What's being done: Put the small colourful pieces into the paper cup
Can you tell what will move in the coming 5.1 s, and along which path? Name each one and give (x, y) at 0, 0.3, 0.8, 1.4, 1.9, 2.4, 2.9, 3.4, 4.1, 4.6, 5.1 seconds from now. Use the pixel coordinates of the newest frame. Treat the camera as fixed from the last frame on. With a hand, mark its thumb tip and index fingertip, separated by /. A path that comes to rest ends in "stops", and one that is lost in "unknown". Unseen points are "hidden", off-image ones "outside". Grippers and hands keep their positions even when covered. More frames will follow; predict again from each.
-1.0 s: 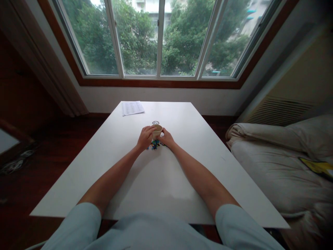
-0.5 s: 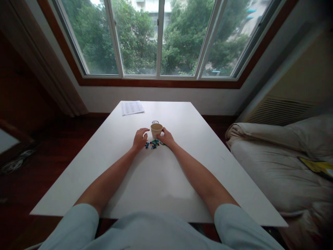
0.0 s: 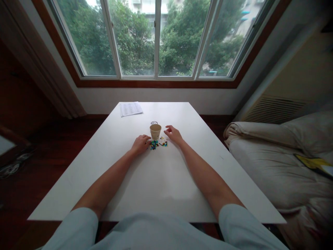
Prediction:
left hand: (150, 141)/(152, 138) (153, 144)/(154, 140) (155, 147)/(155, 141) (155, 146)/(157, 141) (153, 143)/(154, 139) stops
right hand: (165, 132)/(165, 129) (167, 141)/(167, 141) (165, 142)/(164, 143) (166, 137)/(164, 137) (163, 141)/(161, 141) (161, 143)/(159, 142) (161, 141)/(160, 140) (162, 139)/(161, 137) (165, 138)/(164, 138) stops

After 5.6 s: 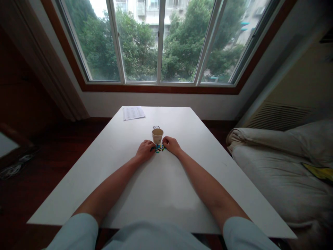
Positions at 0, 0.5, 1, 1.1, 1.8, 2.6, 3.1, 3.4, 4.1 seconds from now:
small colourful piece: (163, 143) (167, 139) (166, 135) (166, 134) (162, 132) hidden hidden hidden hidden
right hand: (165, 143)/(164, 143) (168, 139)/(166, 138) (168, 136)/(165, 135) (168, 135)/(165, 134) (165, 133)/(162, 131) (171, 141)/(169, 141) (168, 149)/(167, 147) (168, 147)/(167, 147) (170, 136)/(169, 135)

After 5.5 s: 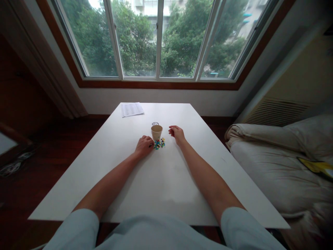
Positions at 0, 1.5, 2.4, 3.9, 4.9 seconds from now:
small colourful piece: hidden hidden (163, 141) (161, 130) hidden
left hand: (153, 145)/(154, 146) (155, 130)/(156, 127) (153, 145)/(156, 145) (153, 146)/(156, 147) (152, 141)/(152, 140)
right hand: (171, 128)/(170, 128) (171, 132)/(169, 132) (166, 143)/(164, 142) (163, 128)/(163, 127) (165, 127)/(165, 127)

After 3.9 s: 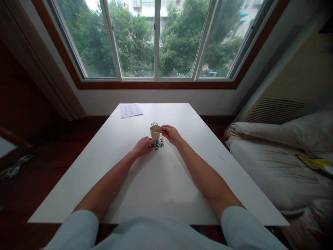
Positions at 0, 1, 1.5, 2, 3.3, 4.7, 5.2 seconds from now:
left hand: (152, 146)/(155, 147) (151, 141)/(151, 140) (151, 139)/(153, 137) (154, 136)/(154, 134) (152, 136)/(154, 136) (154, 146)/(156, 146) (154, 145)/(156, 146)
right hand: (162, 128)/(162, 128) (164, 127)/(164, 127) (165, 128)/(165, 128) (168, 130)/(168, 131) (163, 141)/(164, 141) (162, 147)/(161, 146) (161, 147)/(160, 146)

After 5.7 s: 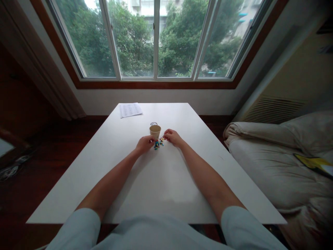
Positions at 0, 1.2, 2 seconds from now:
small colourful piece: (164, 135) (158, 128) hidden
small colourful piece: (154, 140) (154, 133) (156, 130)
left hand: (154, 142)/(155, 142) (154, 135)/(154, 134) (152, 131)/(154, 128)
right hand: (164, 136)/(165, 134) (161, 129)/(159, 126) (164, 128)/(164, 128)

